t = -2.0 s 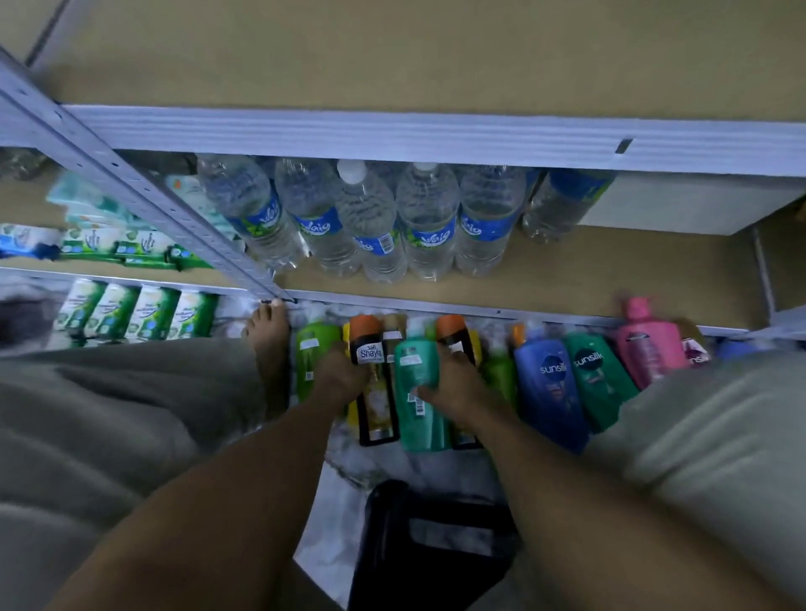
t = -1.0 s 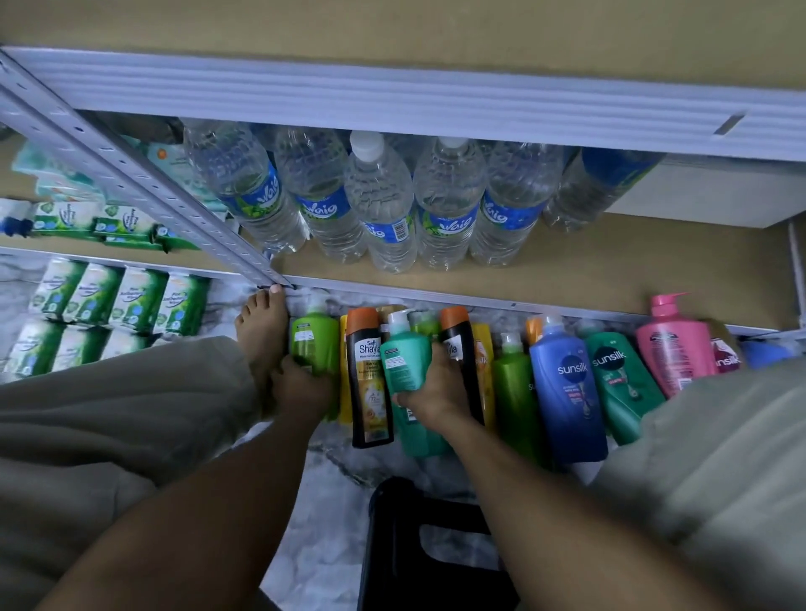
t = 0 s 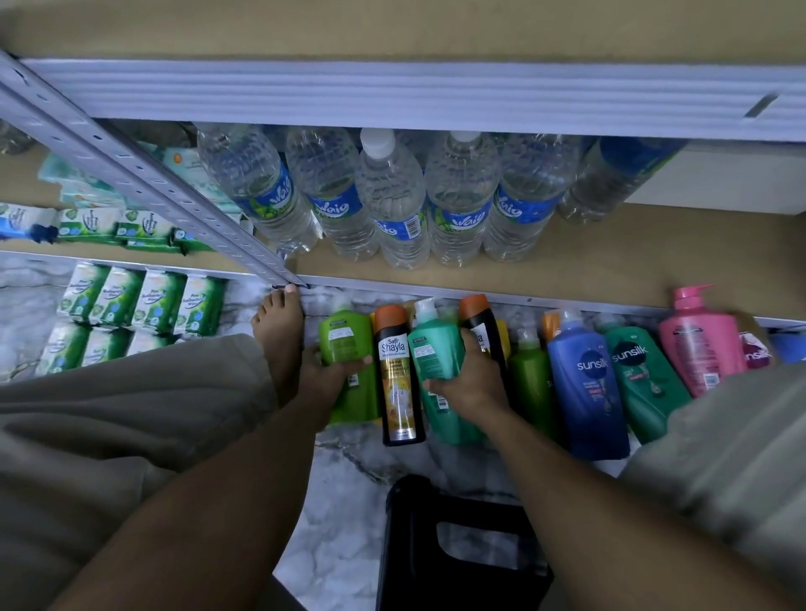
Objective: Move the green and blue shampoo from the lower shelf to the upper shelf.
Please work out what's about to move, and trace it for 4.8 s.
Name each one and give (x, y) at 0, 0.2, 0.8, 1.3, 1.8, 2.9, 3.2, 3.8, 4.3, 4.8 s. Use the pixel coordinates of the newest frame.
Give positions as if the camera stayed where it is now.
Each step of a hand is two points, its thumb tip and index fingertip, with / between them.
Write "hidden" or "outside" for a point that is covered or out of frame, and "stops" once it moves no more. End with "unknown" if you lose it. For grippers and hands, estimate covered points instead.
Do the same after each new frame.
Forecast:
lime green pump shampoo bottle: (349, 363) (355, 366) (386, 326) (348, 289) hidden hidden hidden hidden hidden hidden
teal green pump shampoo bottle: (442, 374) (450, 368) (528, 359) (647, 323) hidden hidden hidden hidden hidden hidden
left hand: (367, 362)/(335, 348) (386, 367)/(336, 348) (462, 350)/(367, 288) (439, 397)/(254, 129) unknown
right hand: (425, 385)/(457, 331) (431, 379)/(462, 316) (503, 389)/(545, 238) (636, 410)/(737, 28) unknown

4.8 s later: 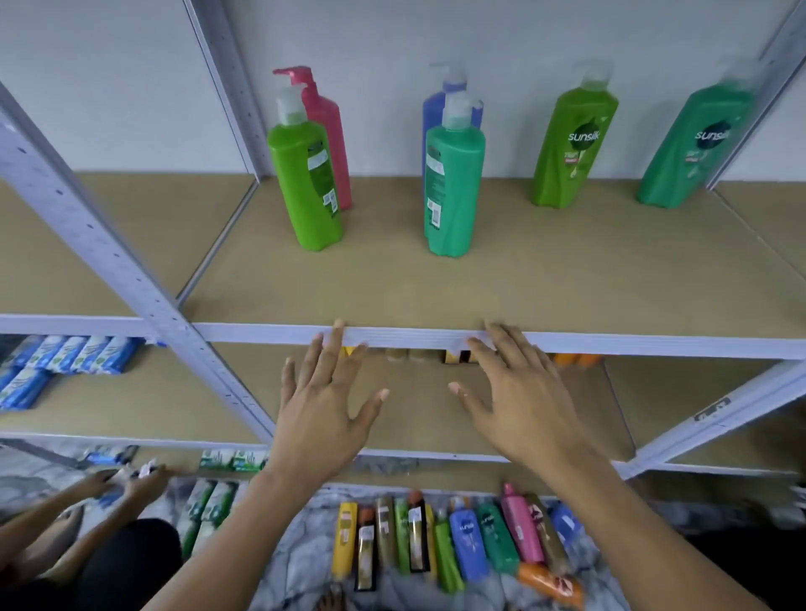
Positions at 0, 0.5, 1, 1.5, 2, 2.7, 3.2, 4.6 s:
blue pump shampoo bottle: (467, 540) (467, 540) (467, 540) (467, 540) (466, 549) (462, 547) (415, 539) (384, 483)
teal green pump shampoo bottle: (496, 535) (496, 535) (496, 535) (496, 535) (495, 544) (493, 549) (457, 556) (487, 504)
left hand: (381, 390)/(365, 341) (400, 506)/(393, 464) (425, 519)/(416, 492) (462, 537)/(456, 538) (470, 549)/(462, 542) (472, 549)/(457, 532) (426, 544)/(417, 524) (407, 504)/(379, 452)
right hand: (457, 383)/(472, 345) (460, 530)/(467, 483) (472, 536)/(479, 502) (487, 538)/(491, 516) (483, 551)/(495, 525) (482, 548)/(495, 534) (450, 558)/(461, 520) (472, 518)/(497, 457)

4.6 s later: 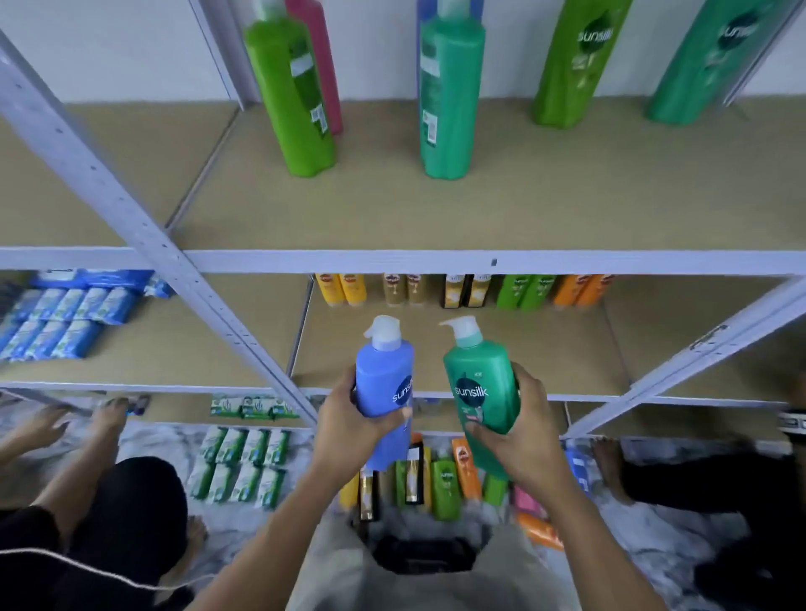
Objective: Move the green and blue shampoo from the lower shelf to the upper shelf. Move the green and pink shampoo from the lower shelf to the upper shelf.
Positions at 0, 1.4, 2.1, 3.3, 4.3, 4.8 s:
blue pump shampoo bottle: (384, 397) (589, 104) (594, 102) (594, 102) (594, 102) hidden
teal green pump shampoo bottle: (484, 401) (677, 159) (628, 149) (468, 148) (463, 146) hidden
left hand: (407, 415)/(379, 370) (626, 117)/(598, 72) (526, 189)/(525, 161) (399, 211)/(390, 182) (416, 409)/(409, 373) (405, 455)/(398, 430)
right hand: (470, 427)/(495, 372) (682, 160)/(762, 101) (628, 182)/(704, 99) (457, 203)/(488, 144) (480, 424)/(492, 383) (455, 464)/(464, 432)

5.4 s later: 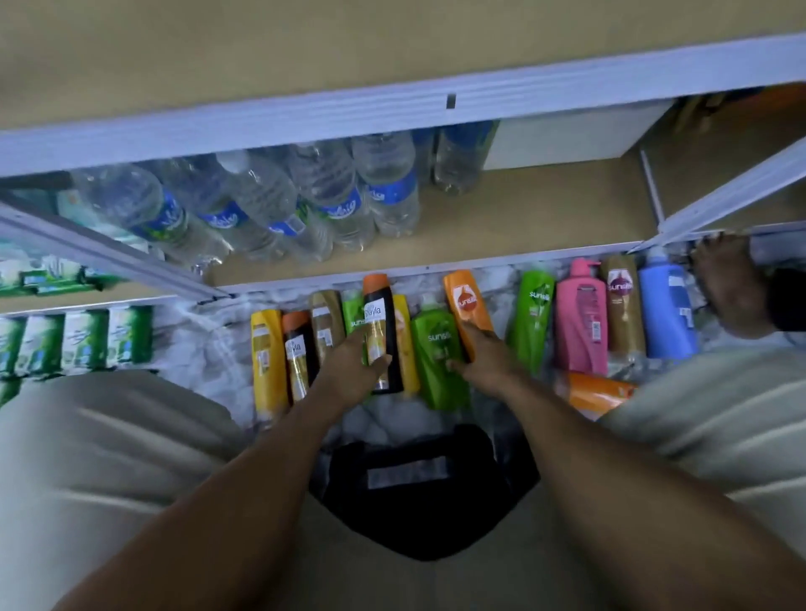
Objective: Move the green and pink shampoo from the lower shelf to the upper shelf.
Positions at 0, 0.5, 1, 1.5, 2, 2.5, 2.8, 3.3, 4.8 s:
lime green pump shampoo bottle: (440, 355) (440, 355) (454, 353) (468, 359) (420, 337) (349, 351) (342, 320) (254, 237) hidden
pink pump shampoo bottle: (582, 320) (582, 320) (577, 317) (573, 320) (540, 319) (489, 330) (462, 315) (650, 260) hidden
left hand: (386, 359)/(366, 327) (458, 371)/(439, 364) (472, 361)/(423, 349) (497, 368)/(462, 354) (448, 344)/(423, 325) (386, 359)/(367, 337) (382, 336)/(347, 311) (401, 304)/(266, 254) unknown
right hand: (443, 362)/(459, 318) (537, 347)/(557, 314) (552, 325)/(612, 301) (543, 318)/(597, 307) (523, 305)/(525, 293) (464, 335)/(478, 284) (449, 297)/(447, 286) (565, 268)/(622, 121) unknown

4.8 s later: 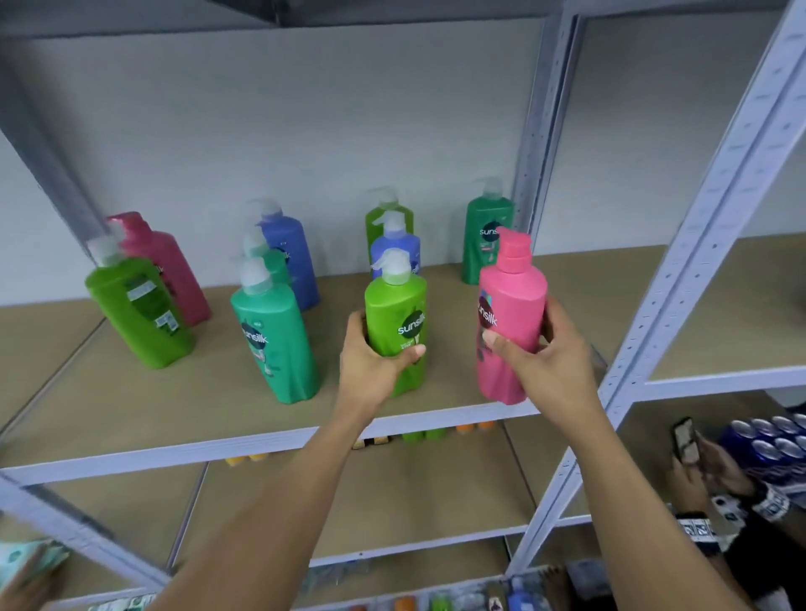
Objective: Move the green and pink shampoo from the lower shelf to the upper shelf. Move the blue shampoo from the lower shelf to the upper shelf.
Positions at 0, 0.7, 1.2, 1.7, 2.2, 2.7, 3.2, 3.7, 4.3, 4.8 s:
lime green pump shampoo bottle: (397, 328) (402, 307) stops
pink pump shampoo bottle: (509, 324) (503, 267) stops
blue pump shampoo bottle: (520, 597) (520, 597) (520, 597) (520, 597) (520, 597) (520, 597) (520, 597) outside outside outside
left hand: (423, 349)/(385, 319) (429, 357)/(388, 323) (430, 357)/(387, 324) (406, 382)/(380, 361) (330, 521)/(342, 476) outside/(325, 594) outside/(429, 610) outside outside (455, 610)/(453, 604)
right hand: (486, 339)/(516, 294) (483, 277)/(511, 240) (489, 333)/(512, 324) (460, 387)/(474, 365) (396, 545)/(416, 508) outside/(455, 590) outside outside/(527, 603) outside/(507, 610) outside/(462, 605)

